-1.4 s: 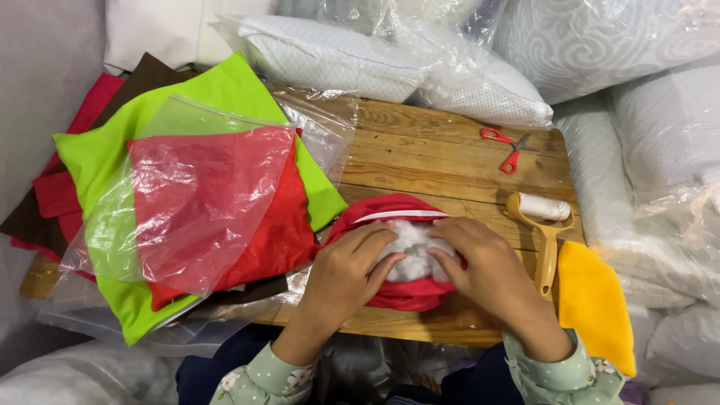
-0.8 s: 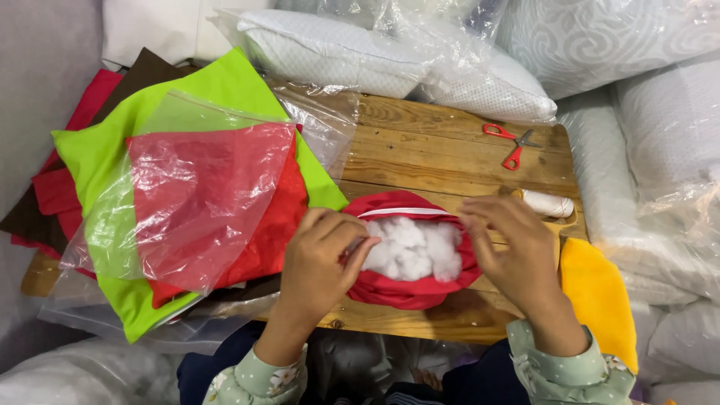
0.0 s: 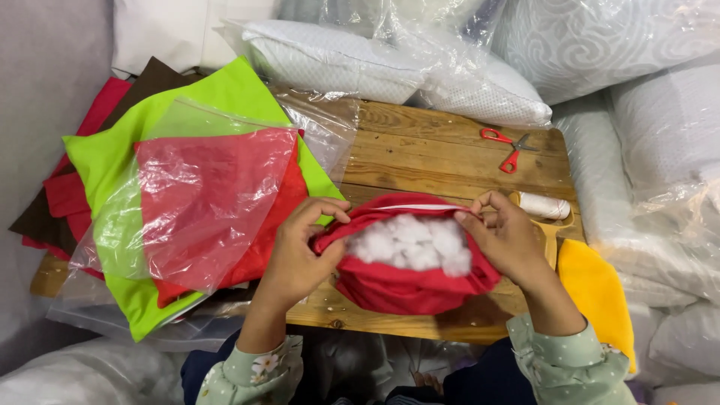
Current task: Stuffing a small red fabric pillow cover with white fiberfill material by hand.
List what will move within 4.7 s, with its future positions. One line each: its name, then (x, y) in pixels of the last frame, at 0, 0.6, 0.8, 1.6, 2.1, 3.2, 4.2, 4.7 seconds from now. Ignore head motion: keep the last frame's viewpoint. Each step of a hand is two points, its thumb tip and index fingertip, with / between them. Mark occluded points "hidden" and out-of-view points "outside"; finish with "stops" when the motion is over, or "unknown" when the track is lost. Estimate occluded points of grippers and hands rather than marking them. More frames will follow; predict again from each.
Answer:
red zippered pillow cover: (407, 256) (391, 249) (394, 247) (398, 254) (404, 260) (391, 266) stops
left hand: (347, 247)/(349, 223) (359, 265)/(360, 213) (352, 264)/(357, 209) (342, 263)/(357, 200) (348, 272)/(360, 208) (308, 237)/(290, 207) outside outside
right hand: (463, 220)/(467, 217) (436, 259)/(430, 209) (448, 243)/(447, 213) (468, 270)/(443, 210) (479, 269)/(451, 216) (376, 275)/(378, 267) outside outside/(187, 404)

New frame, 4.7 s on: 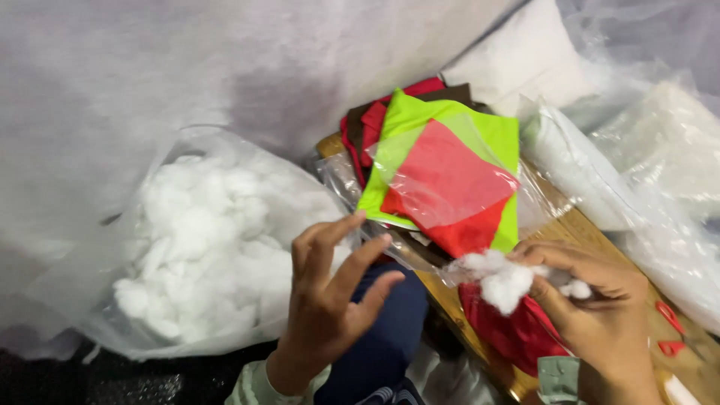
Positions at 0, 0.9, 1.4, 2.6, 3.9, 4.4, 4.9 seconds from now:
red zippered pillow cover: (512, 326) (512, 326) (512, 326) (512, 326) (607, 319) (598, 344) (611, 313)
tuft of white fiberfill: (503, 278) (615, 310) (590, 293) (593, 319) hidden hidden hidden
left hand: (400, 275)/(389, 241) (614, 312)/(625, 307) (570, 278)/(593, 279) (561, 322)/(571, 321) (539, 262)/(543, 256) (577, 260)/(583, 253) (540, 252)/(555, 236)
right hand: (520, 278)/(523, 261) (620, 341)/(637, 320) (635, 344)/(629, 338) (600, 336)/(599, 326) (709, 373)/(719, 361) (705, 375)/outside (711, 387)/(682, 379)

